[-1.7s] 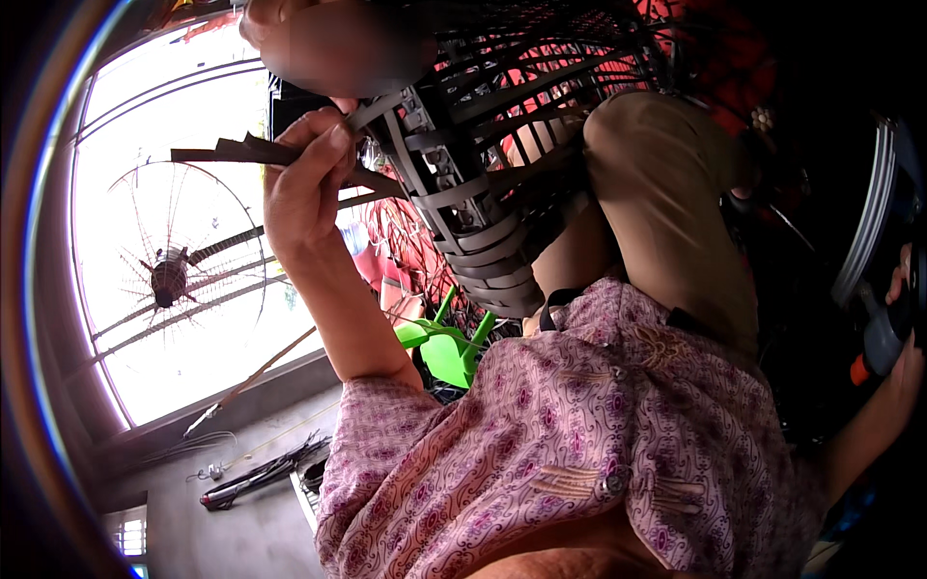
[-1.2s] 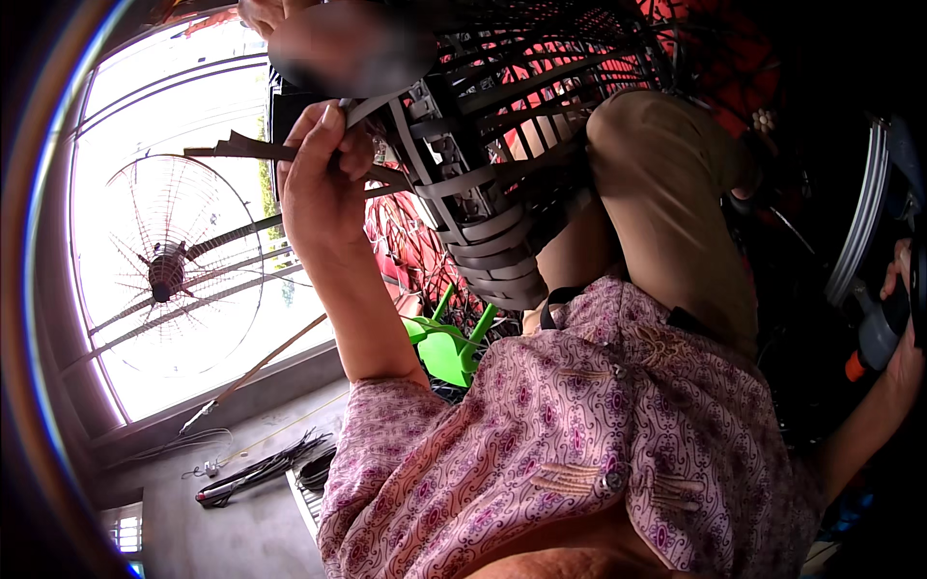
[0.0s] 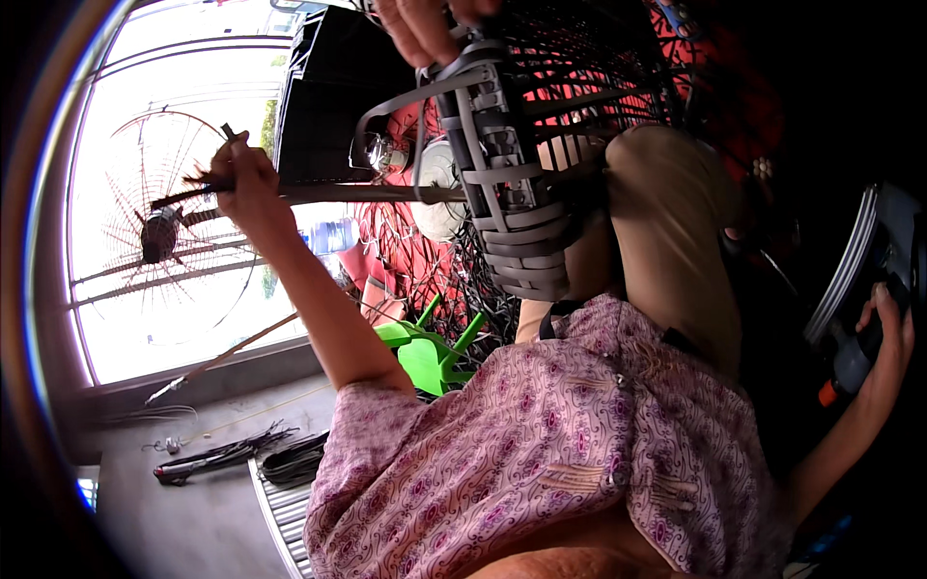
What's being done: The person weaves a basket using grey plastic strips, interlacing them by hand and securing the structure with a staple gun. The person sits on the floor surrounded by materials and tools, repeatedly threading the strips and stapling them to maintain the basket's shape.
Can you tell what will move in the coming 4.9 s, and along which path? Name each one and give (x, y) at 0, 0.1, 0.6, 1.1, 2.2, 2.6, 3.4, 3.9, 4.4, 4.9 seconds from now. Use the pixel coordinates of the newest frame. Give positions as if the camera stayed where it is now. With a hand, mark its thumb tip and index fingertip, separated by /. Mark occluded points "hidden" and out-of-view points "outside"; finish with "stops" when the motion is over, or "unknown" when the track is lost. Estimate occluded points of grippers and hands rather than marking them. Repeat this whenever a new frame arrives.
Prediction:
grey and red staple gun: (878, 272) (876, 270) (865, 271) (865, 264) (881, 280) (897, 294) (895, 278) (889, 279) (890, 282) (876, 378)
bunch of grey plastic strips: (239, 185) (246, 197) (428, 170) (344, 124) (279, 225) (245, 267) (261, 226) (299, 154) (375, 130) (458, 140)
left hand: (246, 141)/(254, 133) (272, 143)/(284, 131) (451, 121)/(456, 94) (439, 113)/(441, 109) (211, 127)/(233, 181) (238, 250)/(246, 263) (244, 199)/(271, 188) (178, 133)/(264, 86) (409, 69)/(456, 56) (530, 105)/(542, 143)
right hand: (883, 287)/(888, 263) (882, 284)/(886, 262) (870, 283)/(873, 265) (869, 271)/(873, 253) (875, 299)/(877, 289) (882, 316)/(887, 307) (875, 319)/(877, 313) (870, 334)/(873, 315) (860, 353)/(869, 326) (826, 473)/(841, 422)

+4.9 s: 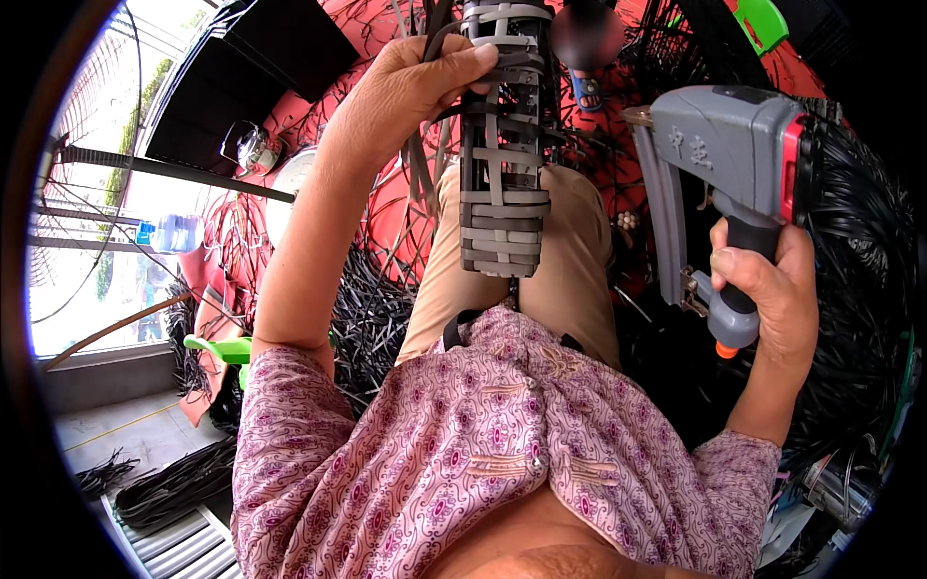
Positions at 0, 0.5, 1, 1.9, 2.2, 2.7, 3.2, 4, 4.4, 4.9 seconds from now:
grey and red staple gun: (729, 185) (713, 193) (693, 198) (682, 198) (679, 191) (723, 208) (715, 238) (716, 253) (712, 261) (710, 260)
bunch of grey plastic strips: (430, 69) (498, 112) (529, 129) (547, 146) (542, 152) (487, 107) (474, 102) (500, 152) (501, 175) (447, 118)
left hand: (491, 57)/(481, 90) (539, 138)/(521, 142) (563, 159)/(553, 148) (562, 175)/(530, 185) (564, 178)/(532, 192) (551, 112)/(543, 128) (525, 115)/(520, 124) (492, 143)/(524, 128) (524, 149)/(528, 131) (486, 145)/(496, 118)
right hand: (732, 259)/(723, 244) (720, 252)/(721, 243) (720, 249)/(720, 238) (729, 239)/(733, 229) (739, 232)/(742, 222) (739, 258)/(740, 254) (712, 266)/(714, 268) (709, 274)/(712, 280) (706, 278)/(708, 279) (707, 282)/(708, 273)

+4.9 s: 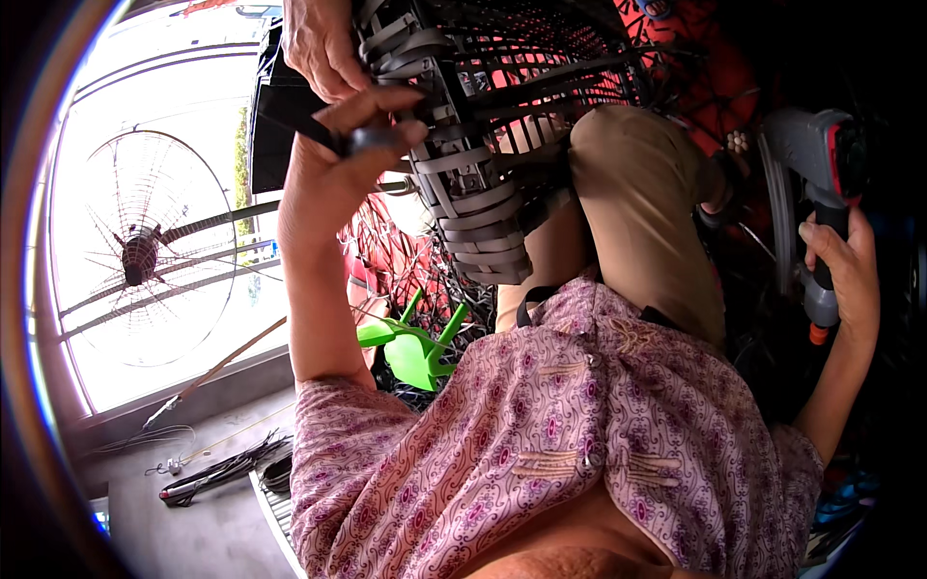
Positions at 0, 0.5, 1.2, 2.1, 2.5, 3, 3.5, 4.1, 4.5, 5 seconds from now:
grey and red staple gun: (811, 191) (813, 198) (823, 205) (815, 181) (805, 171) (791, 156) (749, 148) (766, 128) (741, 160) (740, 157)
bunch of grey plastic strips: (348, 142) (342, 93) (291, 201) (258, 136) (307, 114) (353, 113) (438, 122) (456, 102) (527, 123) (539, 132)
left hand: (408, 139)/(411, 101) (430, 98)/(424, 118) (283, 173)/(292, 147) (185, 126)/(243, 115) (310, 77)/(336, 59) (401, 105)/(417, 107) (489, 140)/(474, 111) (507, 131)/(506, 118) (559, 143)/(543, 159) (570, 162)/(559, 161)
right hand: (808, 229)/(812, 210) (806, 231)/(811, 207) (813, 236)/(822, 217) (804, 215)/(813, 211) (796, 217)/(805, 214) (783, 232)/(795, 217) (771, 274)/(778, 242) (792, 253)/(803, 230) (793, 242)/(803, 218) (802, 244)/(815, 219)

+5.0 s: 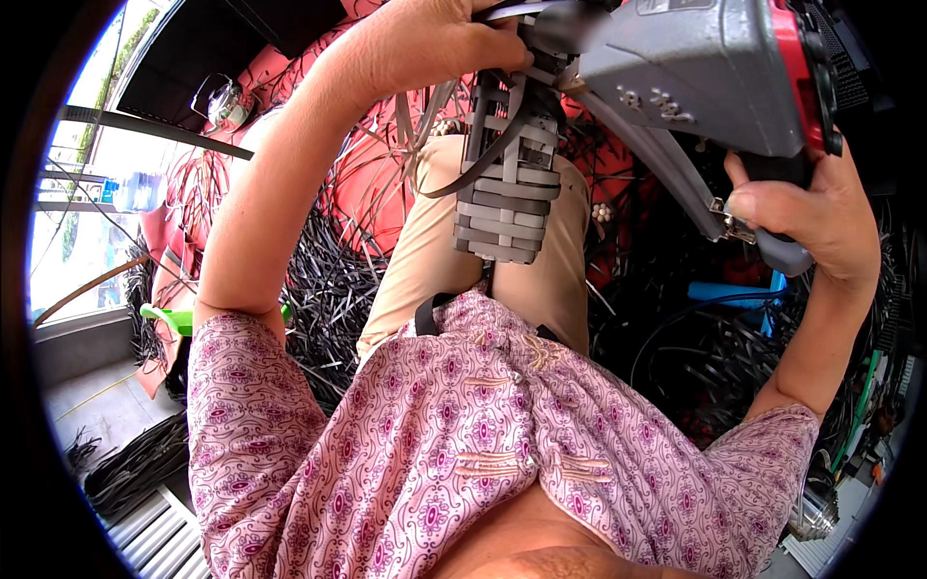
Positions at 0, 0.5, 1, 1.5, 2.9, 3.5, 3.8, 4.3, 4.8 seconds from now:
grey and red staple gun: (710, 104) (693, 94) (745, 126) (745, 260) (718, 293) stops
bunch of grey plastic strips: (495, 14) (483, 23) (420, 16) (367, 6) (444, 5) outside outside (468, 67) (448, 47)
left hand: (515, 56)/(493, 60) (524, 57)/(530, 57) (481, 23)/(493, 13) outside (500, 21)/(525, 4) outside outside (482, 10)/outside (440, 75)/(447, 50)
right hand: (771, 185)/(772, 173) (783, 179)/(787, 167) (775, 216)/(775, 208) (739, 284)/(741, 272) (704, 306)/(707, 309) stops

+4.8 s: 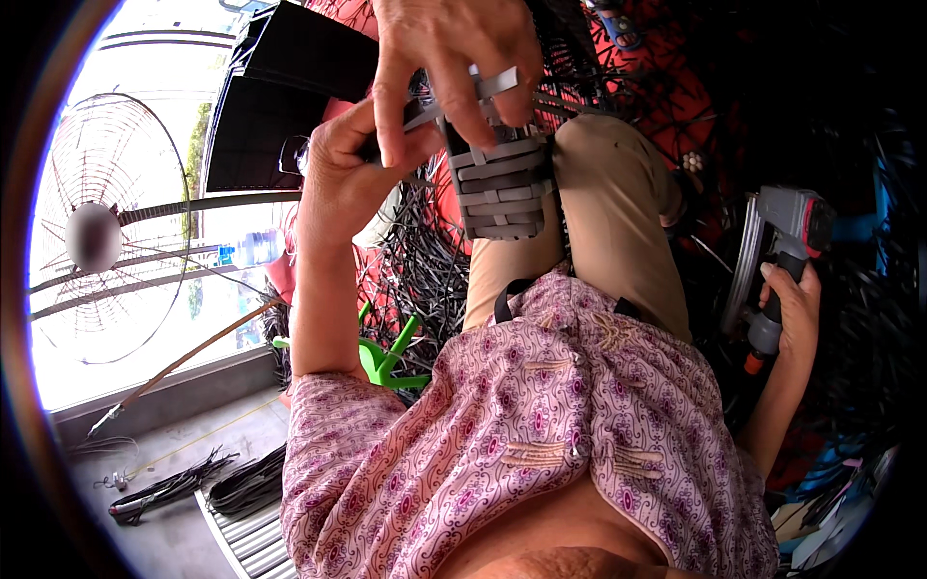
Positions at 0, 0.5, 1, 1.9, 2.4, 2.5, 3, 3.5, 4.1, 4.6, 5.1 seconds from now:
bunch of grey plastic strips: (427, 114) (483, 113) (403, 52) (438, 0) outside (481, 9) (434, 174) (406, 73) (430, 77) (430, 43) outside
left hand: (432, 139)/(428, 116) (466, 112)/(465, 75) (465, 89)/(463, 99) (487, 42)/(462, 46) (487, 48)/(469, 37) (495, 61)/(482, 42) (450, 134)/(472, 107) (418, 76)/(438, 55) (436, 101)/(435, 72) (481, 93)/(462, 93) (491, 7)/(470, 14)

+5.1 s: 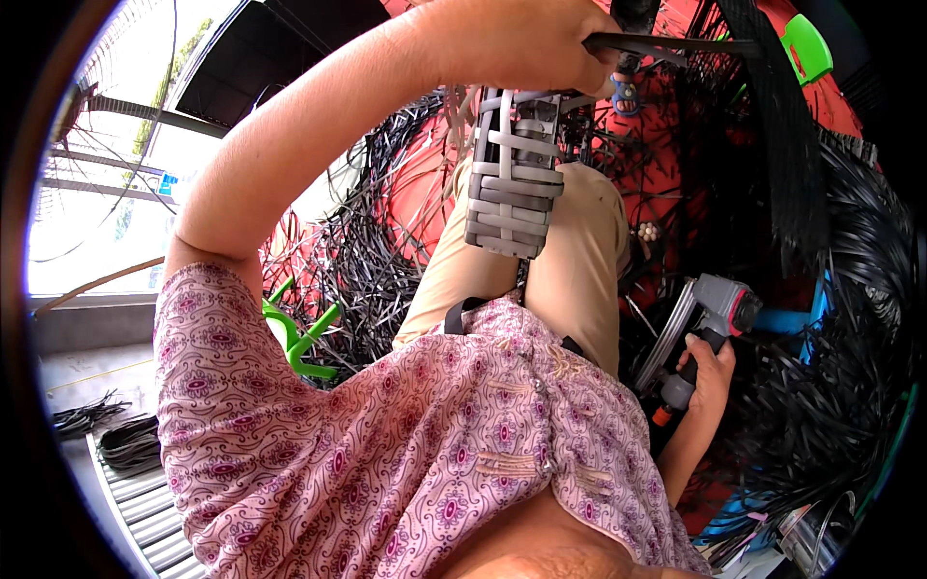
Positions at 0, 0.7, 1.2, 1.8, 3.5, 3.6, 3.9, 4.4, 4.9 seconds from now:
bunch of grey plastic strips: (611, 42) (640, 73) (607, 156) (513, 92) (516, 140) stops
left hand: (608, 87)/(582, 78) (610, 110)/(597, 99) (577, 162)/(585, 148) (512, 112)/(512, 94) (503, 133)/(521, 94) (506, 130)/(522, 94) (491, 133)/(515, 102) (491, 127)/(523, 87) (490, 123)/(519, 95)

